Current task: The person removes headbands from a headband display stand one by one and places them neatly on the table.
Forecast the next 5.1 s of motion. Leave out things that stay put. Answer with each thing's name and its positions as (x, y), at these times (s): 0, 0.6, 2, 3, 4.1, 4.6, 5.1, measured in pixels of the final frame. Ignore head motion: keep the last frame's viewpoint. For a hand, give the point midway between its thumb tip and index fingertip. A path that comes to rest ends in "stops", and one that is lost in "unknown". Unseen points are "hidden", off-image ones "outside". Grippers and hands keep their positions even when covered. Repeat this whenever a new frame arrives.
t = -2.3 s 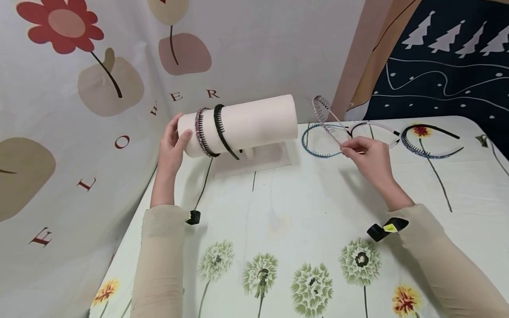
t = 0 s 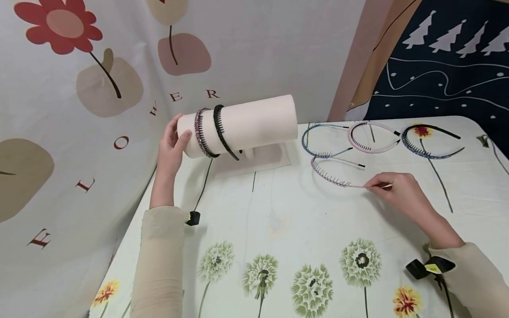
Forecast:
pale pink toothed headband: (317, 168) (316, 175) (315, 179) stops

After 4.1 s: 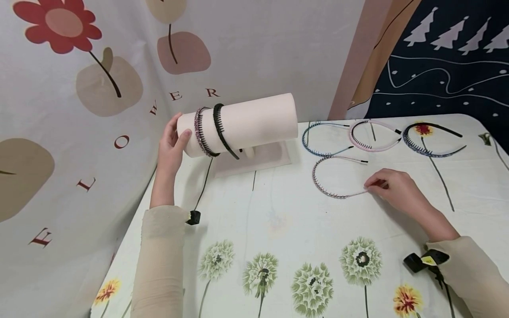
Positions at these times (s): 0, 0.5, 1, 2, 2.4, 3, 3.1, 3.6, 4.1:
right hand: (361, 188) (359, 186) (355, 182) (337, 180) (330, 182) (314, 182) (310, 181) (292, 178) (272, 176)

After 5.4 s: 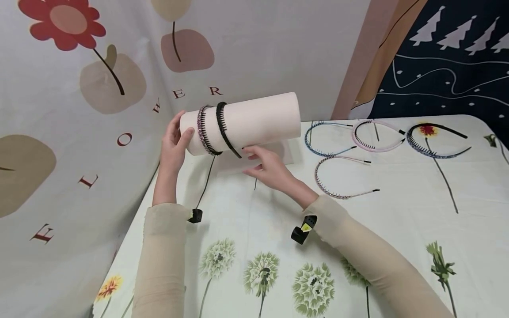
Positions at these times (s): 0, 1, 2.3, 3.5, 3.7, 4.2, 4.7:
black toothed headband: (222, 124) (231, 121) (263, 104) (278, 94) (279, 91) (278, 84) (309, 74)
right hand: (235, 160) (240, 155) (272, 144) (292, 134) (297, 130) (298, 118) (311, 108)

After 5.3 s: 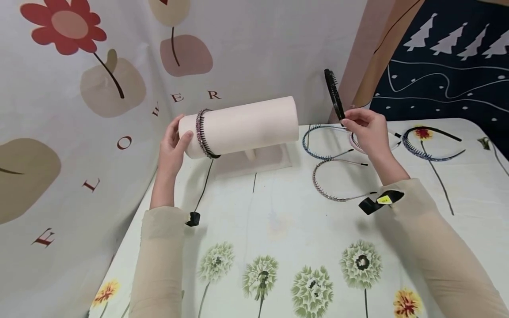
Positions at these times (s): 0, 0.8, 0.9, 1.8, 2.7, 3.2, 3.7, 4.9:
black toothed headband: (331, 82) (350, 98) (351, 100) (361, 118) (361, 134) (362, 146) (364, 158) (373, 171)
right hand: (337, 117) (367, 130) (370, 132) (388, 148) (401, 160) (408, 169) (414, 177) (425, 185)

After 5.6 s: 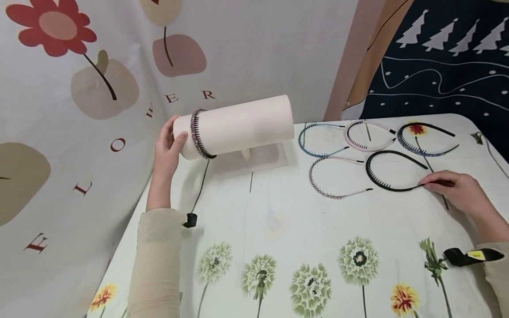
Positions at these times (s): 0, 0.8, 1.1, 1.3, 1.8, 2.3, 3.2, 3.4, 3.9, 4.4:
right hand: (418, 182) (416, 182) (417, 180) (417, 180) (419, 178) (421, 175) (417, 171) (415, 169) (410, 168) (396, 166)

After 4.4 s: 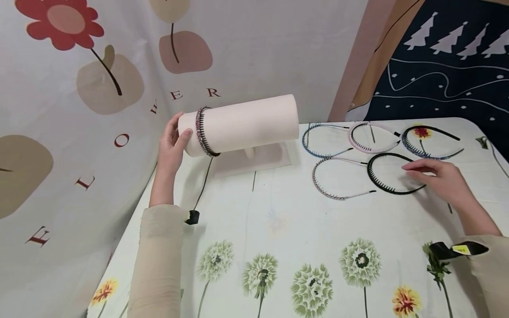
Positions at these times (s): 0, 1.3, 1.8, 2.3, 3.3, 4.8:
right hand: (401, 169) (360, 166) (348, 168) (334, 170) (287, 172) (210, 164)

